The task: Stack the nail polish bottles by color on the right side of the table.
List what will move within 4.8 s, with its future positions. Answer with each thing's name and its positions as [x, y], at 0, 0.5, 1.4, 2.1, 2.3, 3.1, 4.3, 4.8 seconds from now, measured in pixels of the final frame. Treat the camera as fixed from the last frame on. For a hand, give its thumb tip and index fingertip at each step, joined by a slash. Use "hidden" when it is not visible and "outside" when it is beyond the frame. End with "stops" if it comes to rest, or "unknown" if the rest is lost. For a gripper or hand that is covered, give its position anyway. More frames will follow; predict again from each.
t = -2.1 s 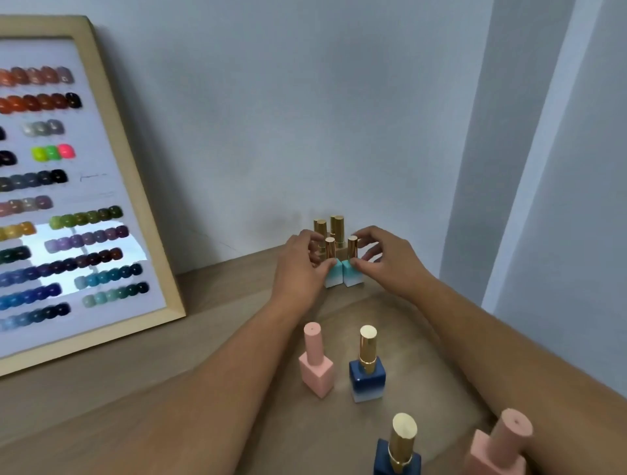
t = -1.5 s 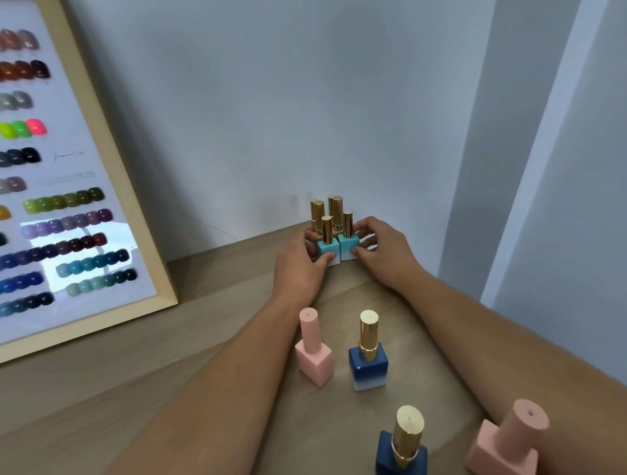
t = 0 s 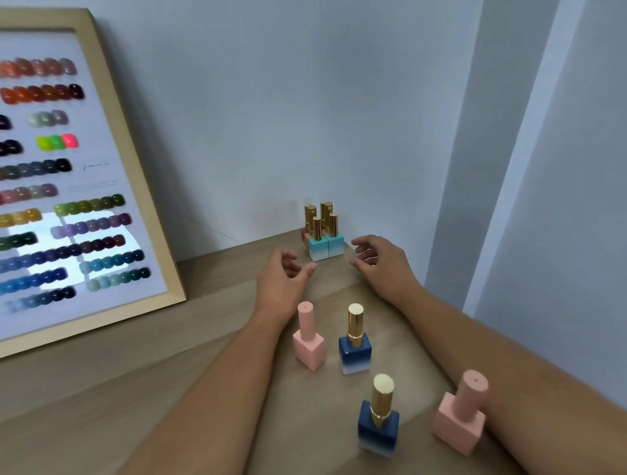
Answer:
pink nail polish bottle: [309, 340] [309, 340] [297, 300] [321, 254] [323, 251] [323, 246] [317, 237] [317, 237]
pink nail polish bottle: [461, 415] [461, 415] [398, 303] [345, 250] [342, 249] [339, 243] [334, 237] [334, 237]
dark blue nail polish bottle with gold cap: [378, 421] [378, 421] [378, 421] [378, 421] [378, 421] [378, 421] [378, 421] [378, 405]
left hand: [315, 260]/[298, 253] [304, 345]/[306, 306] [298, 313]/[295, 289] [323, 263]/[316, 243] [326, 260]/[317, 241] [325, 253]/[314, 242] [342, 350]/[338, 322] [355, 361]/[355, 340]
right hand: [351, 258]/[351, 240] [465, 317]/[436, 322] [392, 314]/[393, 295] [345, 260]/[347, 246] [344, 258]/[345, 244] [340, 250]/[341, 236] [412, 353]/[398, 350] [373, 433]/[371, 409]

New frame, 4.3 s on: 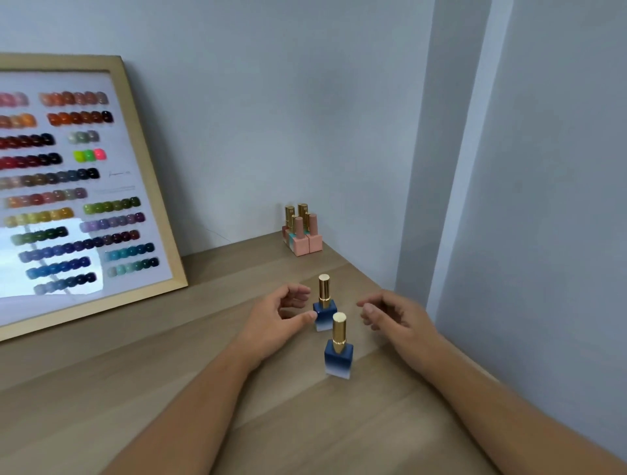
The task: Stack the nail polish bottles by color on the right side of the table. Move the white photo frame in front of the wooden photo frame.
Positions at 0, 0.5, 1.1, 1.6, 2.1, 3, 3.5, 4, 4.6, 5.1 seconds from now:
dark blue nail polish bottle with gold cap: [324, 308] [321, 302] [301, 260] [306, 247] [304, 244] [301, 239] stops
dark blue nail polish bottle with gold cap: [339, 352] [340, 343] [335, 258] [322, 245] [319, 242] [315, 237] stops
left hand: [315, 311]/[313, 291] [325, 319]/[325, 304] [304, 267]/[299, 257] [308, 253]/[300, 243] [307, 250]/[295, 243] [304, 244]/[291, 238] [288, 275]/[275, 266] [8, 400]/outside outside outside
right hand: [364, 306]/[355, 305] [335, 358]/[333, 342] [333, 264]/[333, 254] [322, 248]/[321, 239] [323, 246]/[323, 232] [320, 241]/[320, 227] [307, 271]/[305, 256] [111, 365]/[113, 346] outside outside

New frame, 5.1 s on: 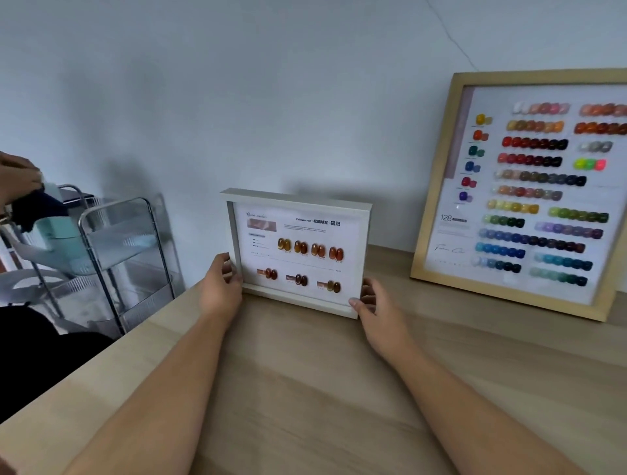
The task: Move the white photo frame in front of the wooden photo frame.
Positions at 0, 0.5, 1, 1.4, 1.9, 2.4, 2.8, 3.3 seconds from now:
white photo frame: [297, 254] [411, 256] [501, 270] [499, 270] [461, 263] [349, 235] [332, 210] [328, 205]
left hand: [235, 275]/[230, 255] [331, 280]/[331, 261] [409, 288]/[405, 268] [407, 290]/[404, 270] [374, 281]/[372, 262] [285, 257]/[285, 240] [280, 226]/[281, 215] [281, 226]/[283, 212]
right hand: [350, 297]/[352, 280] [472, 304]/[473, 282] [572, 325]/[569, 302] [570, 326]/[567, 303] [524, 316]/[523, 297] [399, 273]/[400, 261] [373, 241]/[374, 235] [366, 235]/[370, 226]

